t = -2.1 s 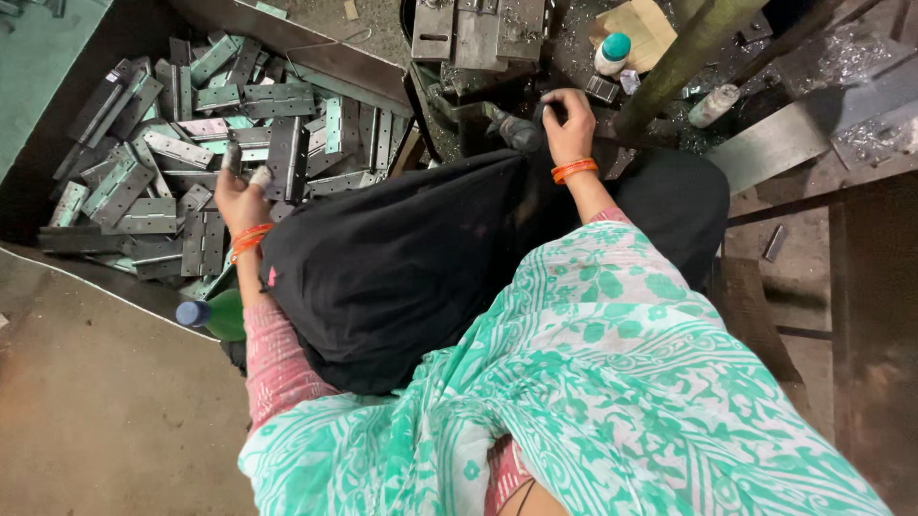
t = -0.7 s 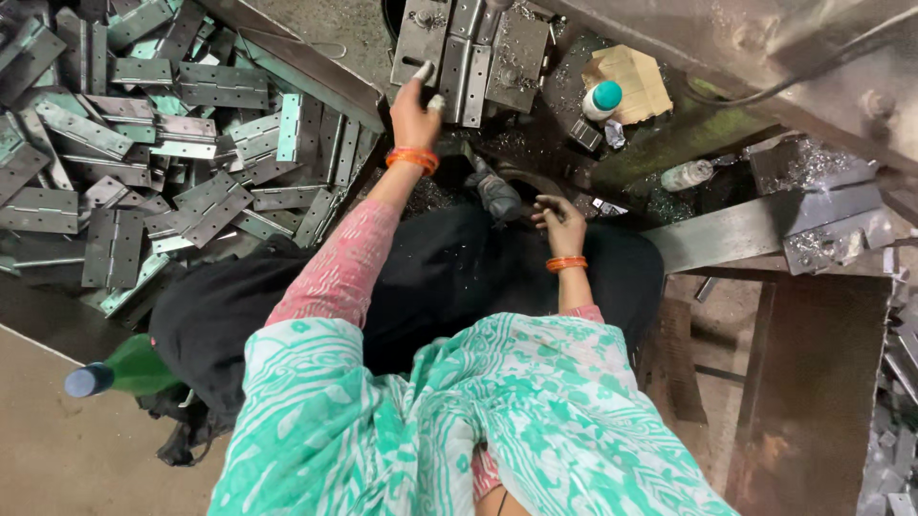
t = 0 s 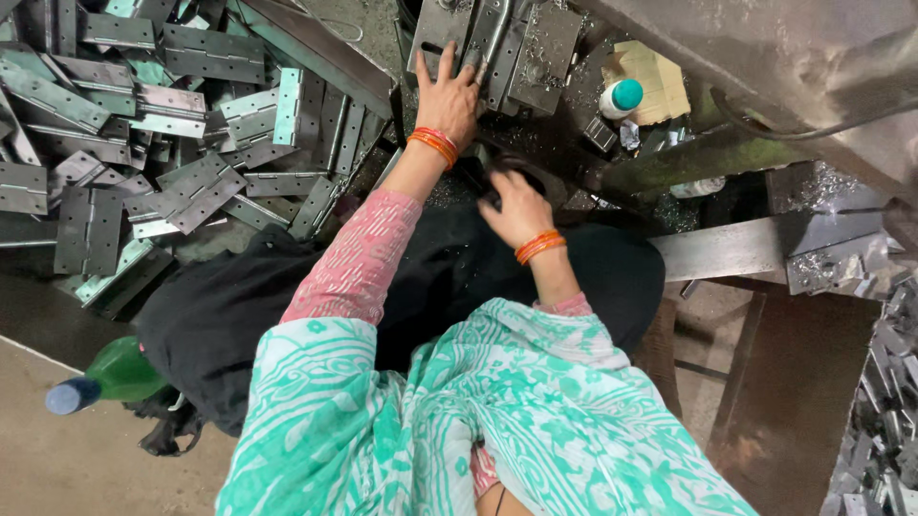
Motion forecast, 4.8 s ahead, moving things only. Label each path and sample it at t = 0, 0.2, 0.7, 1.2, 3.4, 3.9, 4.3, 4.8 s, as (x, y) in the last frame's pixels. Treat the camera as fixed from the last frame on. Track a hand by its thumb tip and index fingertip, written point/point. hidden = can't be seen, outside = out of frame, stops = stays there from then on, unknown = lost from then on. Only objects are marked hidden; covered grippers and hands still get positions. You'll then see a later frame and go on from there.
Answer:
steel butt hinge: (491, 60) (496, 54) (489, 27) (497, 20) outside (475, 39) (479, 30) (496, 70)
metal crank handle with black grip: (485, 186) (487, 226) (486, 186) (491, 200) (484, 201) (479, 175) (483, 165) (497, 185)
left hand: (481, 96)/(477, 76) (479, 95)/(476, 73) (481, 64)/(476, 44) (487, 51)/(483, 30) (487, 14)/(487, 9) (465, 100)/(461, 82) (467, 77)/(465, 68) (459, 54)/(453, 38)
right hand: (482, 209)/(493, 180) (471, 237)/(474, 207) (478, 208)/(489, 182) (485, 212)/(491, 186) (474, 215)/(473, 188) (470, 193)/(476, 168) (469, 184)/(482, 157) (508, 82)/(523, 52)

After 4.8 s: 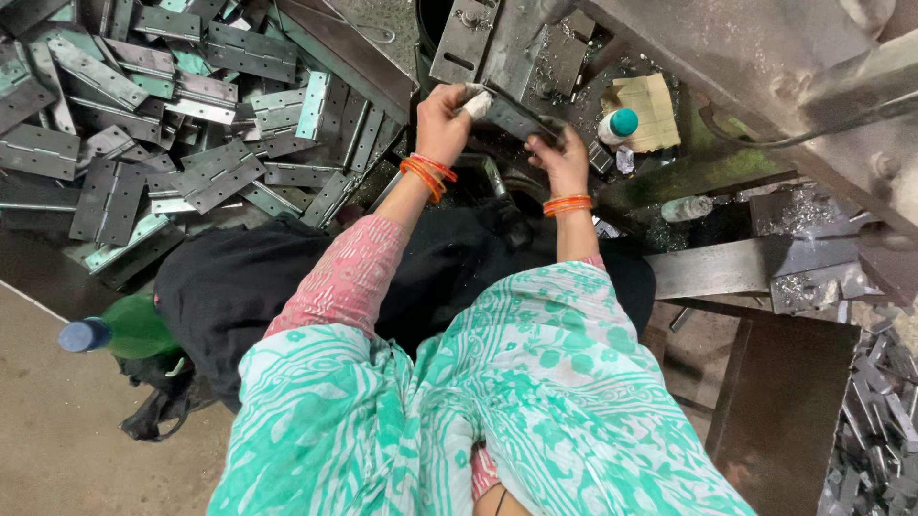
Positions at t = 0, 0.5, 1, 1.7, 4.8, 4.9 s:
steel butt hinge: (516, 115) (501, 81) (510, 75) (514, 73) hidden hidden
metal crank handle with black grip: (509, 218) (509, 218) (493, 231) (499, 225) (512, 207) (513, 207)
left hand: (484, 98)/(479, 84) (497, 136)/(489, 97) (493, 108)/(496, 91) (506, 89)/(503, 80) unknown
right hand: (526, 126)/(541, 102) (490, 127)/(490, 91) (475, 244)/(479, 215) (484, 238)/(489, 215) (508, 217)/(511, 192) (509, 218)/(511, 194)

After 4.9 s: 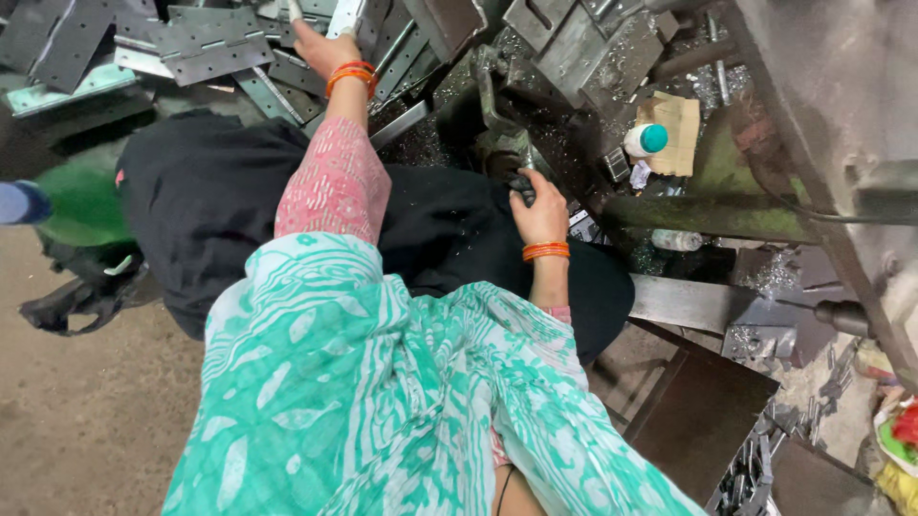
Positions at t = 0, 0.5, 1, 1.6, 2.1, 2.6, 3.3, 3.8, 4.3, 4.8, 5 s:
steel butt hinge: (351, 17) outside (540, 18) (526, 47) (525, 40) (523, 37) (536, 25) (534, 30) (537, 23) (538, 20) (538, 15)
metal crank handle with black grip: (524, 183) (517, 184) (497, 183) (487, 176) (464, 209) (485, 174) (485, 173) (469, 206) (465, 215) (477, 178) (481, 172)
left hand: (342, 6)/outside outside (502, 89)/(525, 42) (486, 103)/(510, 86) (495, 95)/(512, 76) (503, 72)/(507, 49) (510, 53)/(523, 37) (516, 61)/(528, 35) (519, 41)/(534, 20) (529, 45)/(524, 31) (516, 62)/(516, 44)
right hand: (513, 193)/(523, 169) (503, 192)/(512, 169) (482, 197)/(495, 175) (464, 193)/(482, 173) (443, 220)/(460, 194) (463, 197)/(477, 179) (463, 194)/(479, 178) (448, 214)/(464, 189) (443, 220)/(459, 198) (457, 200)/(470, 182) (460, 191)/(474, 173)

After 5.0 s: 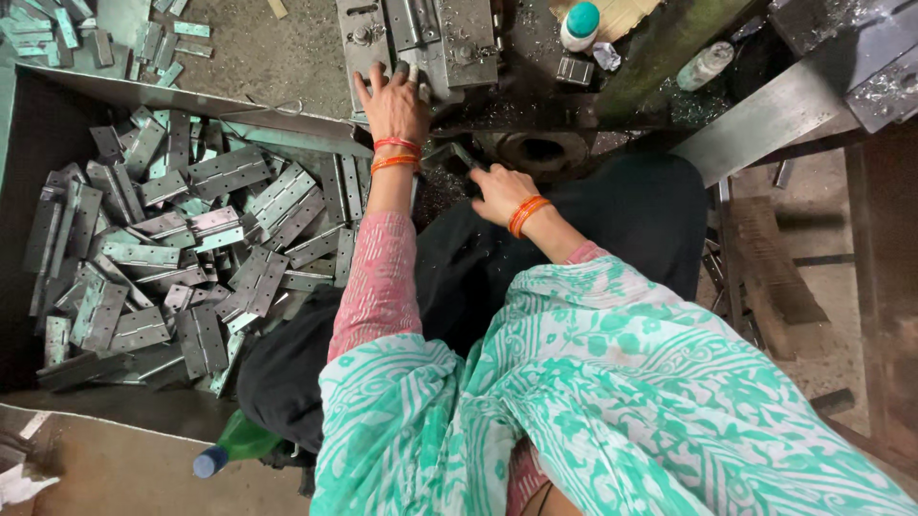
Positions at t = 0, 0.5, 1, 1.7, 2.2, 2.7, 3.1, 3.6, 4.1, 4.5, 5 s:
steel butt hinge: (413, 26) (418, 24) (424, 79) (439, 103) (441, 75) (435, 57) (432, 56) (431, 47) (434, 30) (432, 36) hidden
metal crank handle with black grip: (476, 176) (478, 181) (474, 169) (505, 178) (505, 178) (481, 168) (497, 197) (500, 204) (496, 191) (497, 191) (500, 204)
left hand: (423, 80)/(414, 67) (422, 56)/(411, 39) (421, 144)/(422, 114) (400, 115)/(395, 102) (408, 87)/(387, 61) (432, 102)/(428, 72) (427, 101)/(421, 82) (428, 72)/(420, 52) (431, 47)/(425, 29) (430, 70)/(426, 49) unknown
right hand: (476, 203)/(476, 179) (476, 209)/(477, 181) (468, 197)/(472, 172) (480, 105)/(480, 85) (473, 105)/(465, 82) (486, 192)/(477, 163) (496, 218)/(488, 190) (496, 221)/(489, 194) (499, 211)/(492, 185) (496, 208)/(493, 182) (496, 222)/(488, 199)

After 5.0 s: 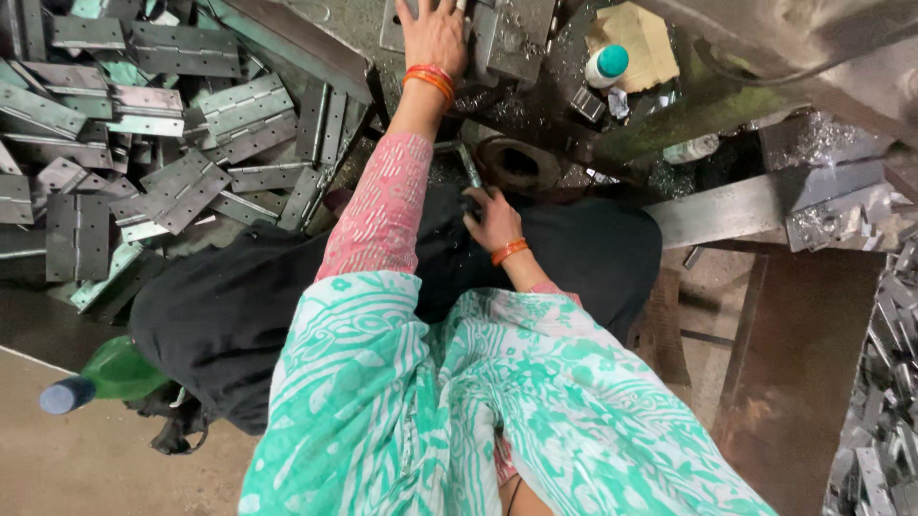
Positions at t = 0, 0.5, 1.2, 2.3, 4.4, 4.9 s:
steel butt hinge: (321, 123) (321, 123) (320, 98) (462, 40) (482, 11) hidden
metal crank handle with black grip: (476, 202) (486, 166) (492, 167) (478, 171) (481, 191) (479, 204)
right hand: (464, 217)/(464, 192) (484, 178)/(487, 150) (487, 174)/(488, 150) (467, 193)/(475, 162) (473, 205)/(480, 172) (467, 216)/(465, 189)

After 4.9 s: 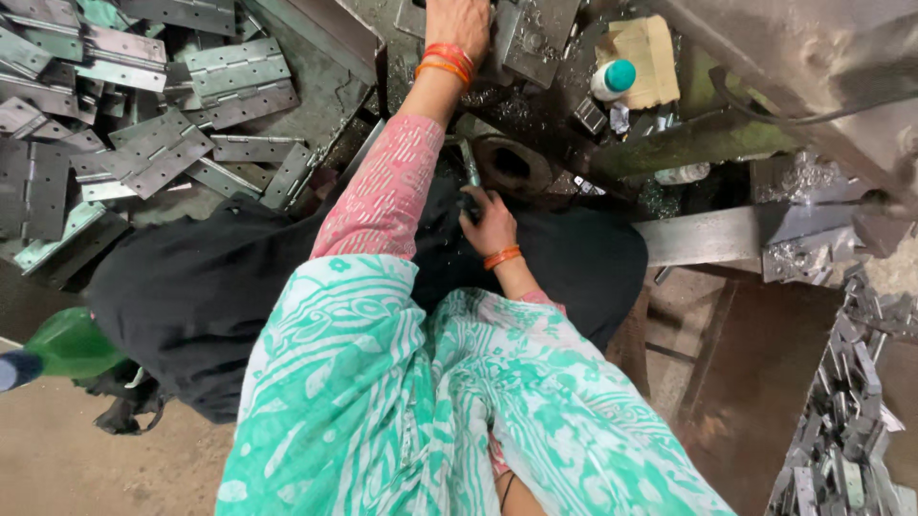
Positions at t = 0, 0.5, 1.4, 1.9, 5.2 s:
steel butt hinge: hidden hidden (472, 46) (511, 40) hidden
metal crank handle with black grip: (473, 202) (474, 169) (490, 181) (494, 183) (478, 170)
right hand: (458, 212)/(460, 185) (464, 185)/(474, 162) (490, 148)/(497, 121) (540, 63)/(560, 44) (474, 182)/(480, 150)

